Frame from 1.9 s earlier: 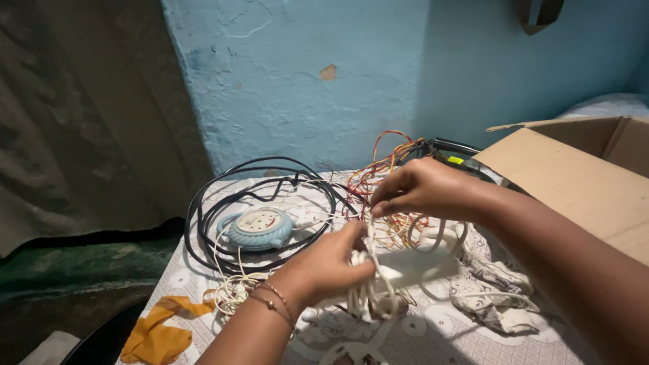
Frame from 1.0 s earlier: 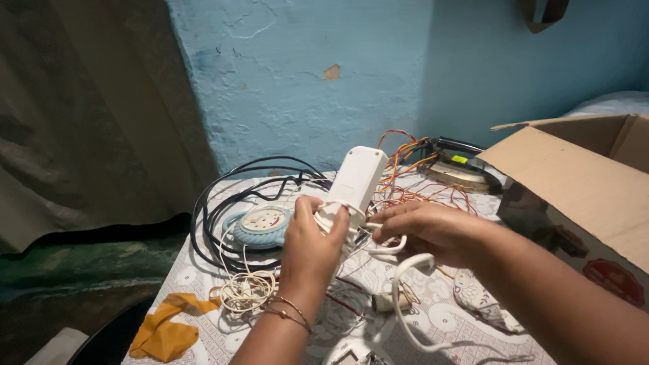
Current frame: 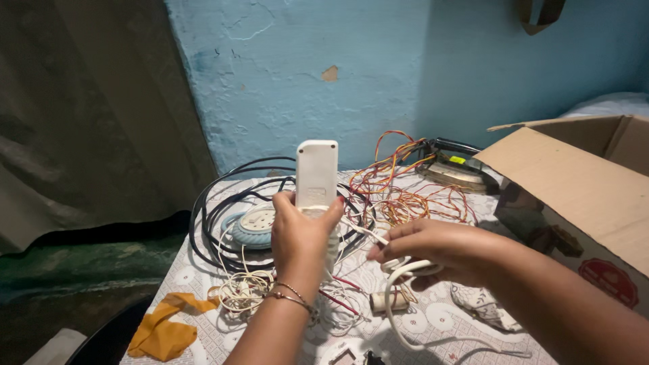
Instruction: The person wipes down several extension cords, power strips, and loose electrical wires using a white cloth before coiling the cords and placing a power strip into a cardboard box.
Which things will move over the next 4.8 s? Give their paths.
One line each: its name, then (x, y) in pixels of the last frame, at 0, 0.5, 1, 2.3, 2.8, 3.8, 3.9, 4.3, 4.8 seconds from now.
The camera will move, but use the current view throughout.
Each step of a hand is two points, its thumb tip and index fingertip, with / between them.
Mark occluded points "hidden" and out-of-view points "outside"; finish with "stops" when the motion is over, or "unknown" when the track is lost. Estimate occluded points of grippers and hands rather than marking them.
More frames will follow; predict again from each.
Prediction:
white power strip with cord: (317, 208) (225, 182) (117, 192) (281, 176) (284, 168) (389, 271) (394, 263) (362, 217) (359, 220)
left hand: (340, 201)/(296, 200) (245, 168)/(202, 184) (140, 174)/(89, 193) (306, 165)/(260, 162) (310, 158)/(261, 159) (382, 312)/(395, 207) (387, 292)/(385, 199) (358, 212)/(365, 211) (349, 193)/(362, 200)
right hand: (379, 249)/(375, 257) (428, 227)/(409, 210) (438, 234)/(434, 252) (355, 257)/(349, 235) (351, 250)/(343, 238) (385, 234)/(380, 236) (395, 232)/(382, 226) (373, 227)/(355, 219) (366, 221)/(361, 227)

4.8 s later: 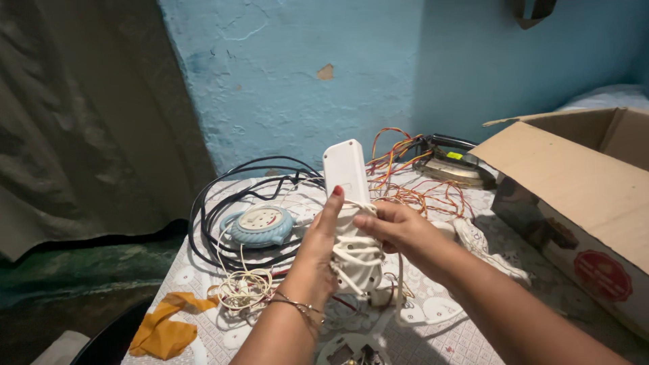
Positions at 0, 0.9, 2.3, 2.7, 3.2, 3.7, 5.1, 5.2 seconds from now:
white power strip with cord: (352, 218) (367, 260) (351, 277) (362, 275) (406, 290) (361, 235) (358, 231) (360, 230)
left hand: (341, 192)/(355, 199) (381, 275)/(376, 219) (356, 247)/(357, 227) (355, 260)/(378, 224) (404, 301)/(404, 248) (360, 223)/(361, 218) (355, 216)/(348, 233) (356, 216)/(348, 234)
right hand: (359, 219)/(354, 225) (360, 230)/(363, 218) (370, 245)/(370, 236) (374, 239)/(368, 226) (390, 261)/(387, 260) (376, 218)/(360, 214) (366, 234)/(373, 228) (370, 232)/(375, 233)

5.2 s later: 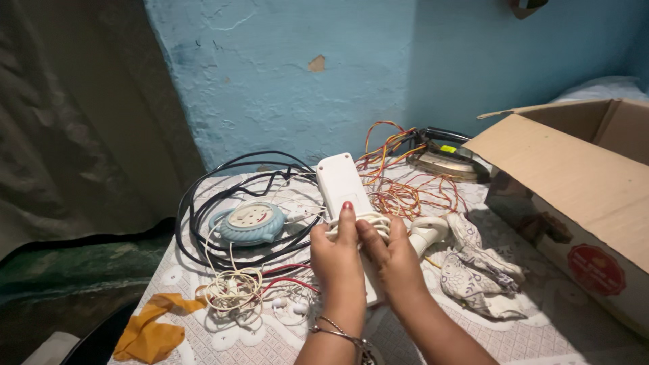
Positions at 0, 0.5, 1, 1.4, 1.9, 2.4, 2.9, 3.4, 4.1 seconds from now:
white power strip with cord: (352, 223) (356, 229) (427, 281) (426, 290) (426, 286) (418, 291) stops
bundle of thin white wire: (234, 291) (234, 291) (234, 291) (234, 291) (229, 279) (308, 239) (290, 268) (312, 261) (288, 253)
white patterned cloth: (482, 272) (482, 272) (482, 272) (482, 272) (482, 272) (482, 272) (482, 272) (485, 246) (291, 238)
left hand: (348, 209)/(341, 227) (351, 217)/(348, 234) (390, 282)/(376, 262) (340, 279)/(340, 260) (229, 288)/(228, 289) (309, 251)/(309, 237) (297, 253)/(296, 249) (320, 254)/(305, 234) (277, 218)/(317, 215)
right hand: (363, 226)/(369, 226) (368, 232)/(374, 239) (437, 265)/(439, 279) (431, 276)/(455, 293) (441, 266)/(469, 264) (322, 251)/(330, 217) (346, 269)/(333, 244) (490, 239)/(496, 229) (319, 242)/(318, 217)

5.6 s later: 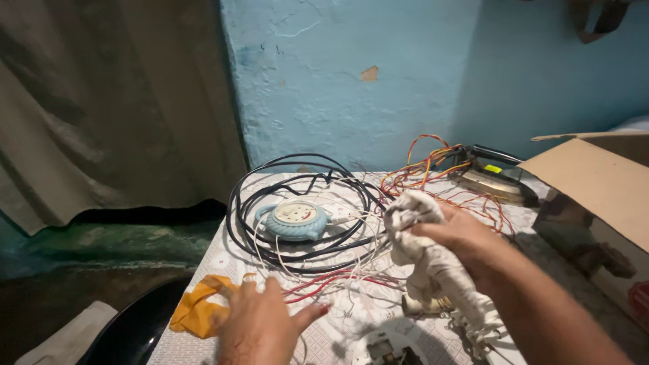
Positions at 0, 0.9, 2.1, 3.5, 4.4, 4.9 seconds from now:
white power strip with cord: (477, 326) (477, 326) (477, 326) (477, 326) (466, 302) (497, 304)
bundle of thin white wire: hidden (259, 346) (272, 359) (474, 255) (421, 262) (432, 233)
white patterned cloth: (431, 259) (380, 234) (328, 308) (625, 322) stops
left hand: (327, 307)/(277, 287) (338, 207)/(369, 193) (265, 357)/(263, 340) (459, 241)/(458, 226) (406, 247)/(416, 242) (402, 219)/(415, 217)
right hand: (413, 234)/(399, 221) (383, 244)/(381, 200) (326, 298)/(318, 284) (477, 246)/(455, 245) (460, 348)/(484, 285) (477, 314)/(493, 287)

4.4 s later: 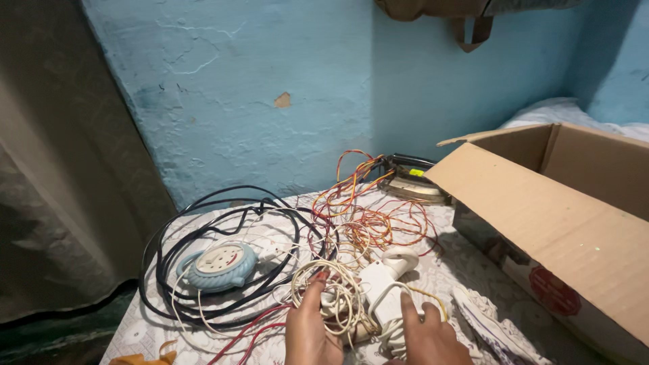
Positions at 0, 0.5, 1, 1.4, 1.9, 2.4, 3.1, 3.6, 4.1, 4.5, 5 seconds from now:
white power strip with cord: (393, 316) (418, 312) (431, 268) (446, 266) (445, 286) (414, 309) (404, 324) stops
bundle of thin white wire: (330, 296) (327, 269) (379, 277) (360, 275) (368, 289) (361, 307) (366, 323) (363, 318) (345, 333) (330, 337) (309, 341)
white earphones: hidden hidden hidden hidden hidden hidden hidden hidden (418, 273) (454, 248) (504, 136)
left hand: (321, 278)/(333, 270) (308, 254)/(323, 247) (366, 261)/(381, 257) (345, 260)/(359, 256) (358, 270)/(368, 260) (360, 282)/(381, 272) (375, 311)/(391, 289) (364, 328)/(377, 294) (329, 320)/(341, 301) (316, 320)/(325, 307) (292, 344)/(312, 327)
right hand: outside/(407, 295) (403, 327)/(418, 293) (439, 278)/(421, 259) (468, 279)/(439, 255) (459, 307)/(448, 285) (422, 331)/(427, 303) (420, 308)/(404, 283) (401, 333)/(387, 307) (436, 268)/(436, 262) (482, 229)/(467, 228) (561, 120)/(540, 115)

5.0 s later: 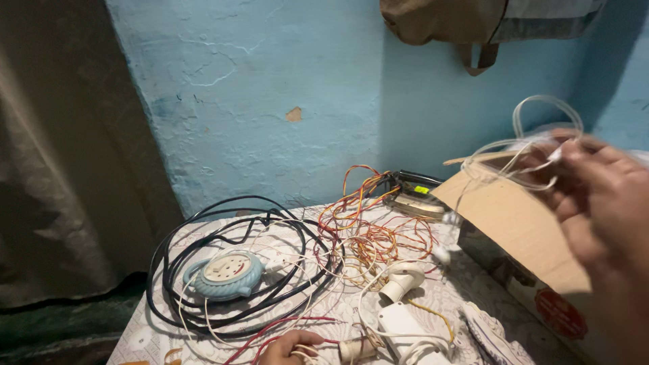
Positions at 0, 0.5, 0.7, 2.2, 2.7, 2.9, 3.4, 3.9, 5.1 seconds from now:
bundle of thin white wire: (312, 356) hidden hidden hidden (331, 359) (329, 364) (342, 320) (305, 306) (364, 335)
white earphones: (517, 162) (481, 155) (424, 196) hidden hidden hidden hidden hidden hidden
left hand: (295, 358)/(316, 342) (353, 355)/(333, 293) (398, 272)/(382, 249) (376, 346)/(369, 329) (332, 364)/(316, 329) (318, 356)/(309, 342) (323, 310)/(328, 294) (305, 287)/(322, 280) (364, 319)/(367, 312)
right hand: (574, 149)/(553, 144) (530, 142)/(510, 136) (467, 190)/(455, 174) unknown

